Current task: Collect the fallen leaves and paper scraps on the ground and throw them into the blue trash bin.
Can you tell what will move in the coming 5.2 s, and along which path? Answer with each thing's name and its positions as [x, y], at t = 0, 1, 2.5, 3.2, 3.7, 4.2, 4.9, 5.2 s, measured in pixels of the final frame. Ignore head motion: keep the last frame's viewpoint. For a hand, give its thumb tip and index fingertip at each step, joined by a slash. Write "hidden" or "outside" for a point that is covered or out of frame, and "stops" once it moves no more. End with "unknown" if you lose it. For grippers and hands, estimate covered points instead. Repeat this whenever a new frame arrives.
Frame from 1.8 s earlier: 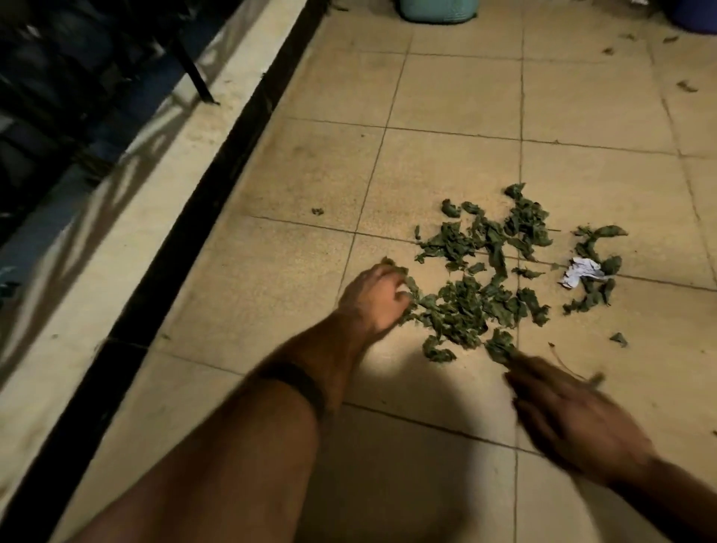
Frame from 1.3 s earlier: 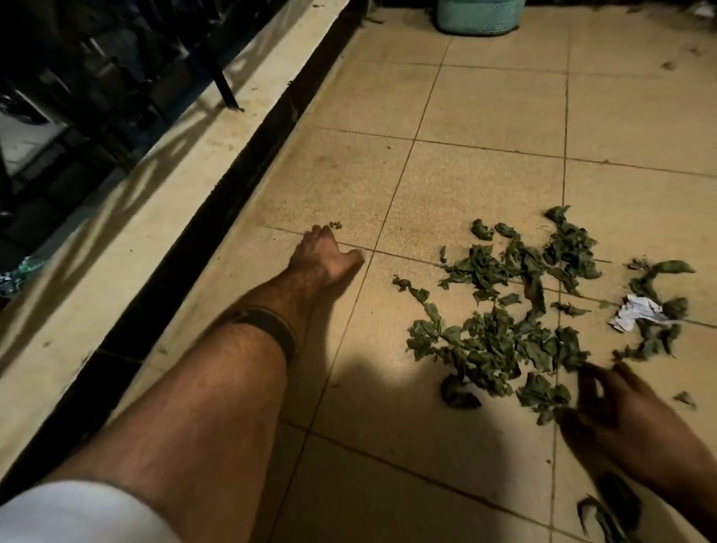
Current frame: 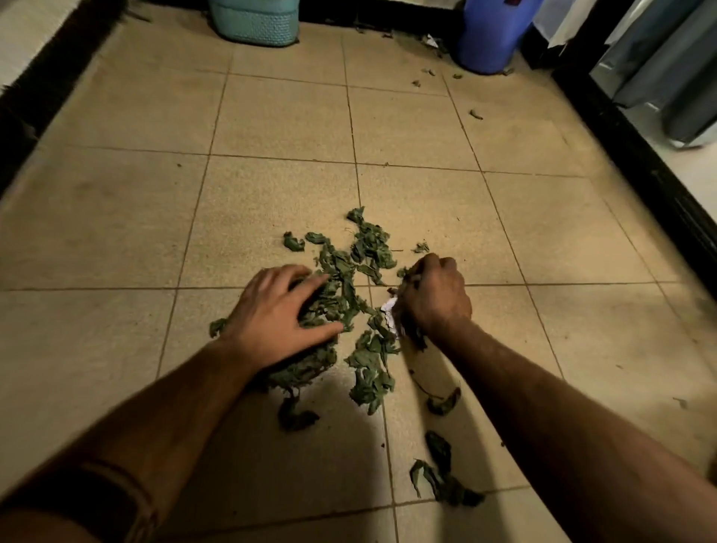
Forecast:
crumpled white paper scrap: [390, 310] [393, 337] hidden hidden hidden hidden hidden hidden
bunch of green leaves: [308, 341] [313, 344] [336, 328] [308, 359] [329, 367] [323, 381] [270, 305] [284, 92]
bunch of green leaves: [408, 308] [394, 324] [365, 327] [370, 365] [357, 374] [364, 391] [433, 298] [592, 149]
left hand: [348, 326]/[327, 265] [281, 431]/[246, 347] [354, 365]/[335, 285] [315, 433]/[295, 305] [311, 412]/[334, 322] [310, 374]/[323, 371] [249, 296]/[274, 266] outside
right hand: [406, 292]/[418, 265] [448, 467]/[451, 447] [364, 355]/[379, 290] [375, 435]/[388, 315] [384, 409]/[348, 332] [384, 391]/[372, 376] [458, 293]/[449, 285] [713, 62]/[670, 62]

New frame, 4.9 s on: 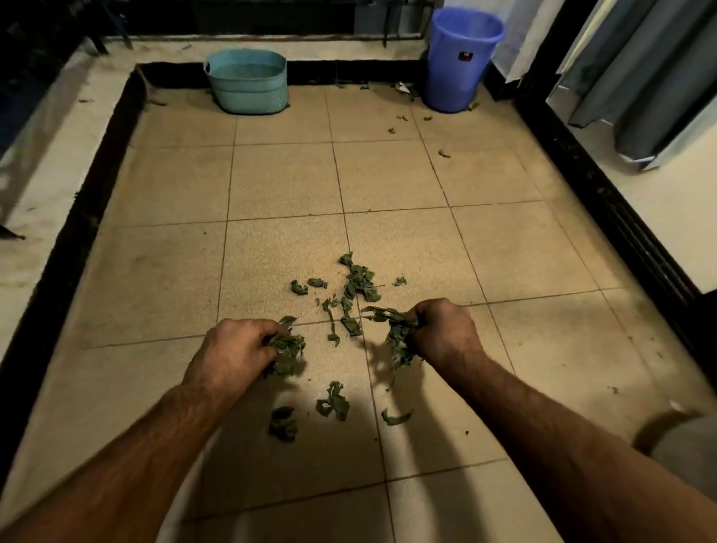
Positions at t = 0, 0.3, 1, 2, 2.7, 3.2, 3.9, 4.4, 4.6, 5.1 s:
bunch of green leaves: [286, 350] [284, 273] hidden hidden hidden outside outside [464, 0] [466, 18] [464, 28]
bunch of green leaves: [398, 333] [448, 268] hidden hidden hidden outside outside outside [475, 16] [473, 35]
left hand: [272, 349]/[286, 326] [256, 264]/[285, 232] unknown
right hand: [411, 331]/[405, 325] [481, 242]/[466, 239] unknown

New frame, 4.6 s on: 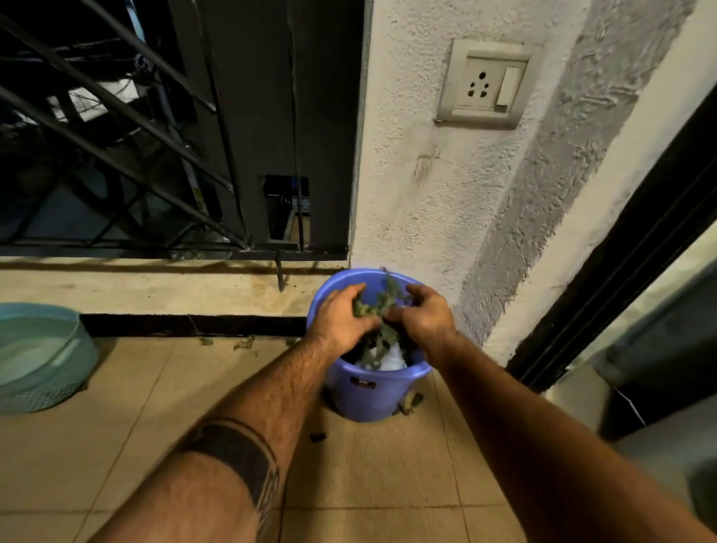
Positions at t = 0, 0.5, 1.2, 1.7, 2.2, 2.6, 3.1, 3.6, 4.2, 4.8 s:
bunch of green leaves: [367, 313] [363, 332] [363, 332] [363, 332] [363, 332] hidden hidden hidden hidden hidden
bunch of green leaves: [389, 305] [386, 335] [386, 335] [386, 335] [386, 335] hidden hidden hidden hidden hidden
left hand: [379, 323]/[362, 289] [376, 290]/[362, 241] unknown
right hand: [385, 314]/[403, 293] [393, 278]/[410, 253] unknown

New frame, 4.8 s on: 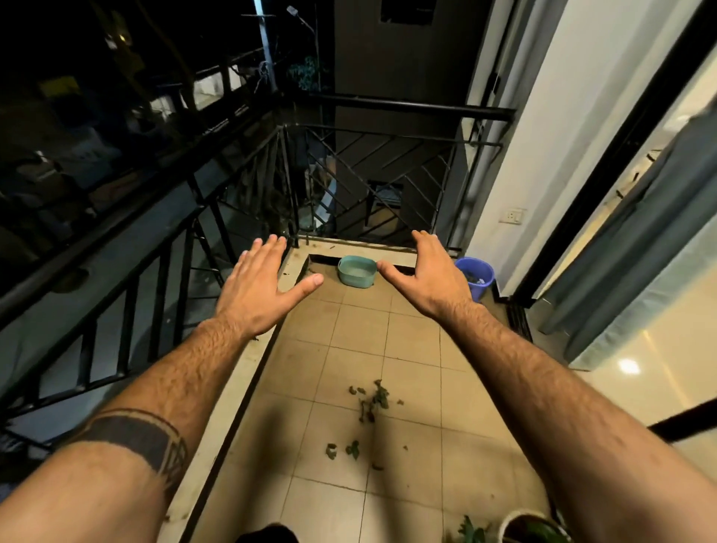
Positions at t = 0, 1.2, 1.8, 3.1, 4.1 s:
small bunch of green leaves: [352, 449] [352, 449] [352, 449] [352, 449] [331, 426]
left hand: [317, 277]/[278, 236] [312, 341]/[292, 300] [350, 380]/[337, 348] [343, 454]/[338, 442] [358, 425]/[351, 405]
right hand: [379, 261]/[417, 231] [411, 331]/[438, 317] [409, 383]/[418, 366] [373, 469]/[384, 464] [384, 433]/[390, 424]

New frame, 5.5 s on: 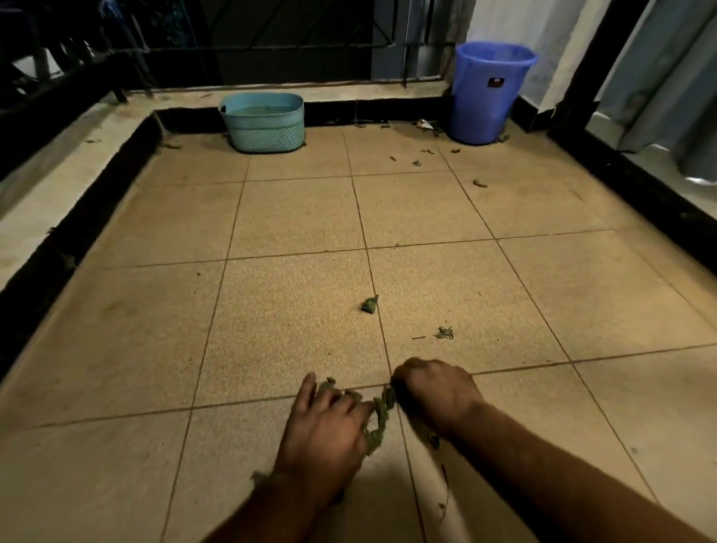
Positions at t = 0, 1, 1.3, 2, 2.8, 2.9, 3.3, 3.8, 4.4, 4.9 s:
small bunch of green leaves: [364, 420] [340, 471] [362, 458] [356, 479] [319, 484] [330, 474] [349, 461] [326, 464] [371, 459] [376, 474]
small bunch of green leaves: [409, 409] [431, 431] [435, 419] [391, 464] [397, 477] [382, 474] [363, 459] [396, 473] [409, 449] [425, 483]
left hand: [371, 421]/[373, 392] [361, 522]/[348, 465] [368, 460]/[348, 391] [351, 476]/[339, 409] [367, 534]/[288, 433] [378, 527]/[310, 425] [357, 520]/[338, 407] [319, 467]/[330, 454] [374, 470]/[354, 392] [391, 487]/[356, 429]
right hand: [403, 401]/[397, 388] [393, 361]/[383, 332] [432, 356]/[433, 321] [424, 476]/[420, 424] [396, 514]/[436, 424] [372, 499]/[416, 405] [367, 503]/[361, 398] [414, 454]/[402, 439] [418, 460]/[399, 392] [439, 434]/[431, 402]

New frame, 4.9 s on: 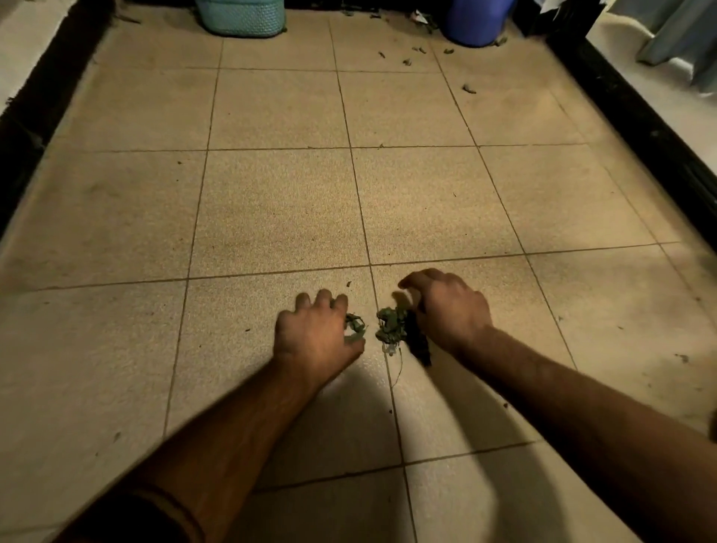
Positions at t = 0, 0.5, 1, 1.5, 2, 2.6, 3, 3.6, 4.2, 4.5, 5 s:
small bunch of green leaves: [353, 325] [357, 324] [349, 325] [342, 326] [348, 318] [340, 357] [330, 324] [332, 99] hidden hidden hidden
small bunch of green leaves: [392, 325] [393, 331] [398, 334] [404, 329] [387, 324] [405, 350] [423, 306] [531, 60] hidden hidden hidden
left hand: [364, 336]/[336, 296] [361, 326]/[358, 290] [380, 328]/[362, 272] [352, 341]/[321, 288] [356, 357]/[358, 292] [332, 342]/[346, 343] [327, 299]/[339, 291] [322, 106]/[347, 74] unknown
right hand: [406, 298]/[402, 276] [413, 339]/[397, 302] [415, 351]/[416, 311] [420, 356]/[429, 310] [362, 338]/[390, 291] [413, 344]/[399, 339] [427, 298]/[415, 291] [489, 124]/[477, 87] unknown

